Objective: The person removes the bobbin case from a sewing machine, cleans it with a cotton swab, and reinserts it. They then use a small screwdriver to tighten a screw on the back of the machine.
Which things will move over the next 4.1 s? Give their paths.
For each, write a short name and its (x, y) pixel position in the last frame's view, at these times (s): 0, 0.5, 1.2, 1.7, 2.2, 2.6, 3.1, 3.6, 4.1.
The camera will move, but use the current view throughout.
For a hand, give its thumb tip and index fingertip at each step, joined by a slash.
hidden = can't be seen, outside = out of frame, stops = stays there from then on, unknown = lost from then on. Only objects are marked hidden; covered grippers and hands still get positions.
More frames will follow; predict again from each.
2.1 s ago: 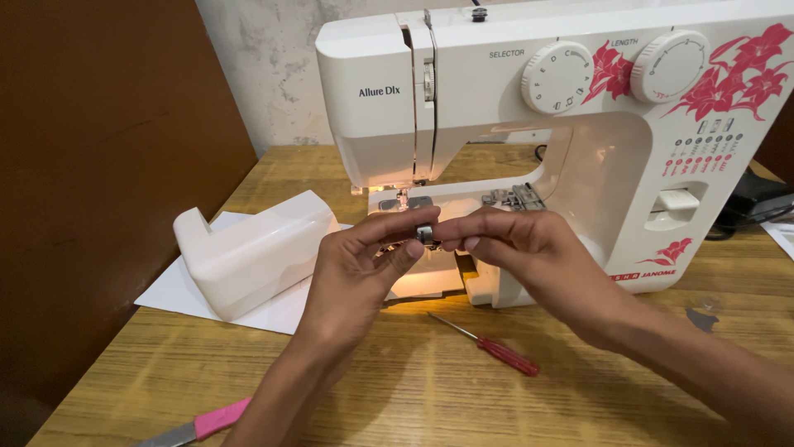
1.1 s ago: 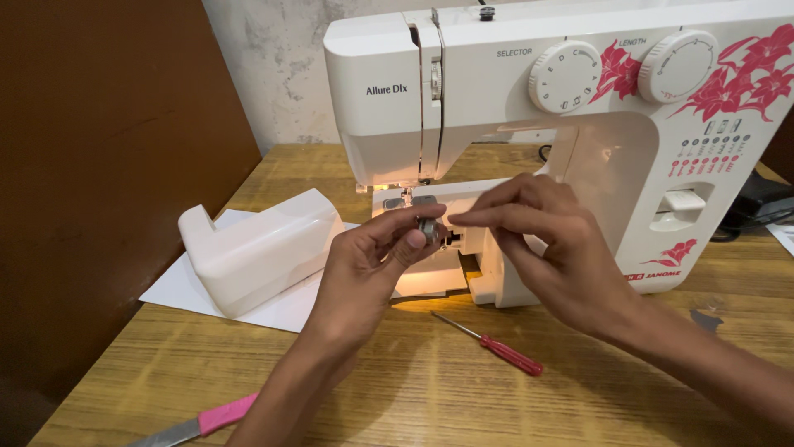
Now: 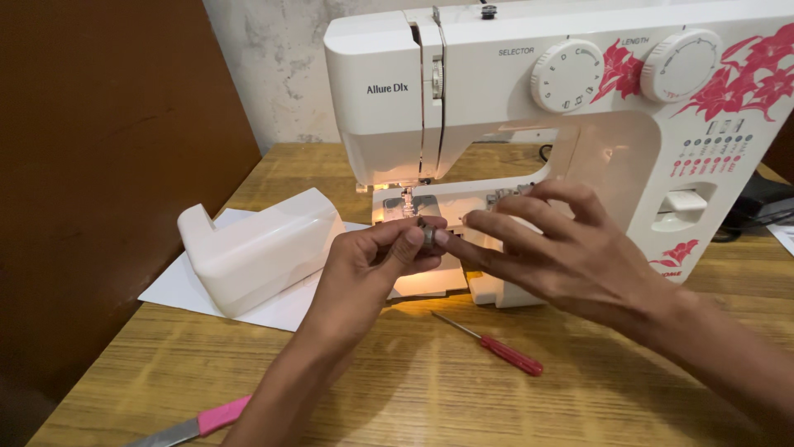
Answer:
small metal bobbin case: (427, 236) (440, 236) (447, 246) (455, 256) (450, 242) (454, 246) (457, 252) (460, 257) (456, 252)
left hand: (421, 230)/(441, 228) (440, 244)/(447, 219) (448, 253)/(452, 236) (451, 254)/(462, 245) (451, 245)/(457, 230) (453, 255)/(456, 238) (454, 259)/(459, 240) (456, 266)/(461, 243) (454, 259)/(459, 239)
right hand: (497, 251)/(446, 234) (472, 236)/(469, 236) (464, 246)/(466, 247) (485, 259)/(485, 245) (488, 218)/(483, 224) (467, 244)/(474, 257) (472, 252)/(476, 249) (482, 259)/(491, 245) (483, 250)/(488, 235)

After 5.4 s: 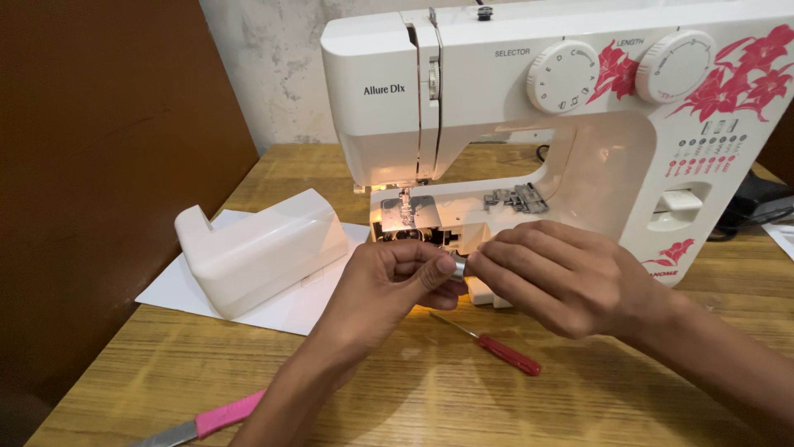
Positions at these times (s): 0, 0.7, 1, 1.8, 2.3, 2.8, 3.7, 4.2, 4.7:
small metal bobbin case: (459, 267) (457, 260) (439, 246) (416, 243) (412, 253) (408, 248) stops
left hand: (452, 258)/(463, 270) (450, 254)/(460, 259) (441, 255)/(437, 245) (410, 246)/(403, 254) (414, 249)/(396, 252) (410, 245)/(394, 254) (401, 246)/(391, 249) (404, 245)/(385, 245) (406, 246)/(381, 246)
right hand: (494, 281)/(479, 252) (500, 270)/(483, 248) (492, 249)/(487, 229) (449, 275)/(455, 252) (421, 269)/(437, 265) (414, 257)/(433, 251) (412, 255)/(436, 250) (415, 254)/(436, 248) (419, 253)/(434, 245)

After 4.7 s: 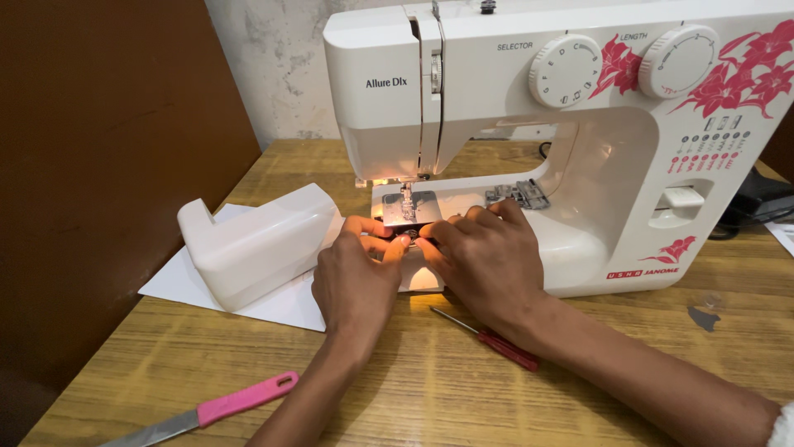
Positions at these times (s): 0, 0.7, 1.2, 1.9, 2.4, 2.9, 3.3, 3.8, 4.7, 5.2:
left hand: (406, 240)/(382, 240) (404, 243)/(395, 248) (402, 242)/(391, 239) (404, 242)/(395, 239) (402, 253)/(392, 246) (397, 249)/(387, 239) (406, 252)/(395, 240) (405, 250)/(394, 238) (408, 253)/(398, 250) (405, 251)/(396, 249)
right hand: (419, 247)/(434, 239) (435, 263)/(434, 251) (428, 263)/(435, 255) (437, 268)/(434, 254) (437, 267)/(435, 255) (436, 267)/(434, 252) (431, 266)/(436, 257) (435, 268)/(435, 255) stops

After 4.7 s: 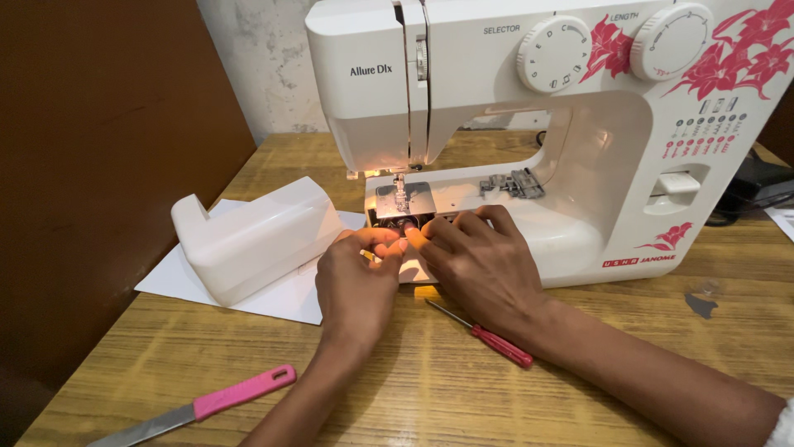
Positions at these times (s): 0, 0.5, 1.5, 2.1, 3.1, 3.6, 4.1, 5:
left hand: (404, 247)/(394, 244) (401, 244)/(393, 243) (392, 240)/(402, 236) (392, 240)/(401, 237) (387, 237)/(392, 236) (389, 236)/(389, 243) (381, 230)/(368, 235) (366, 260)/(362, 247)
right hand: (428, 264)/(429, 248) (430, 266)/(430, 249) (423, 258)/(427, 248) (425, 256)/(423, 249) (431, 277)/(423, 250) (444, 249)/(432, 229) (467, 234)/(462, 219) (476, 350)/(484, 307)

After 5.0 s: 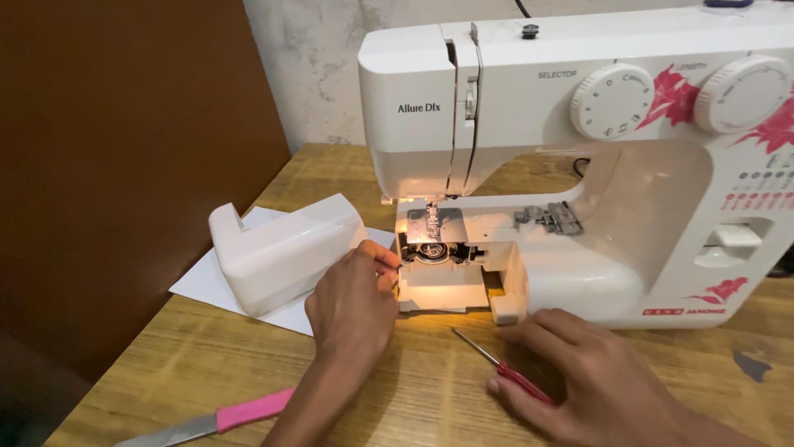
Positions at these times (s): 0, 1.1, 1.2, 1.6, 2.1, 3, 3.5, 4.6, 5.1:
white hinged bobbin cover: (443, 288) (444, 288) (445, 289) (445, 289) (444, 280) (446, 269) (443, 264) (441, 259) (447, 257)
red-handled screwdriver: (504, 370) (504, 360) (504, 360) (503, 359) (503, 348) stops
left hand: (390, 283)/(387, 269) (412, 317)/(391, 289) (412, 317)/(392, 290) (407, 314)/(395, 298) (405, 295)/(393, 278) (399, 268)/(386, 257) (403, 256)/(386, 254) (399, 250)/(389, 243) (407, 245)/(391, 242)
right hand: (498, 390)/(509, 345) (504, 374)/(498, 357) (501, 376)/(498, 357) (505, 373)/(503, 355) (512, 365)/(509, 350) stops

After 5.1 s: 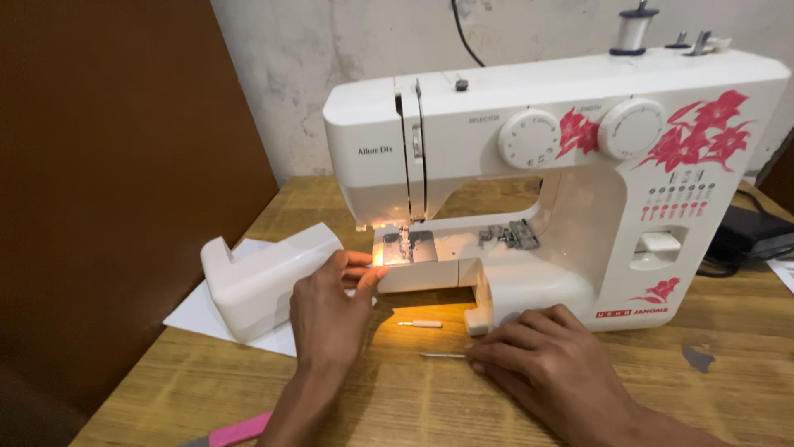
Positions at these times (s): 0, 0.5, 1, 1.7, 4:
left hand: (381, 267)/(368, 266) (380, 251)/(366, 264) (402, 262)/(355, 232) (420, 284)/(379, 236) (496, 423)/(350, 151)
right hand: (481, 371)/(476, 356) (487, 358)/(485, 331) (500, 357)/(497, 319) (518, 335)/(515, 285) unknown

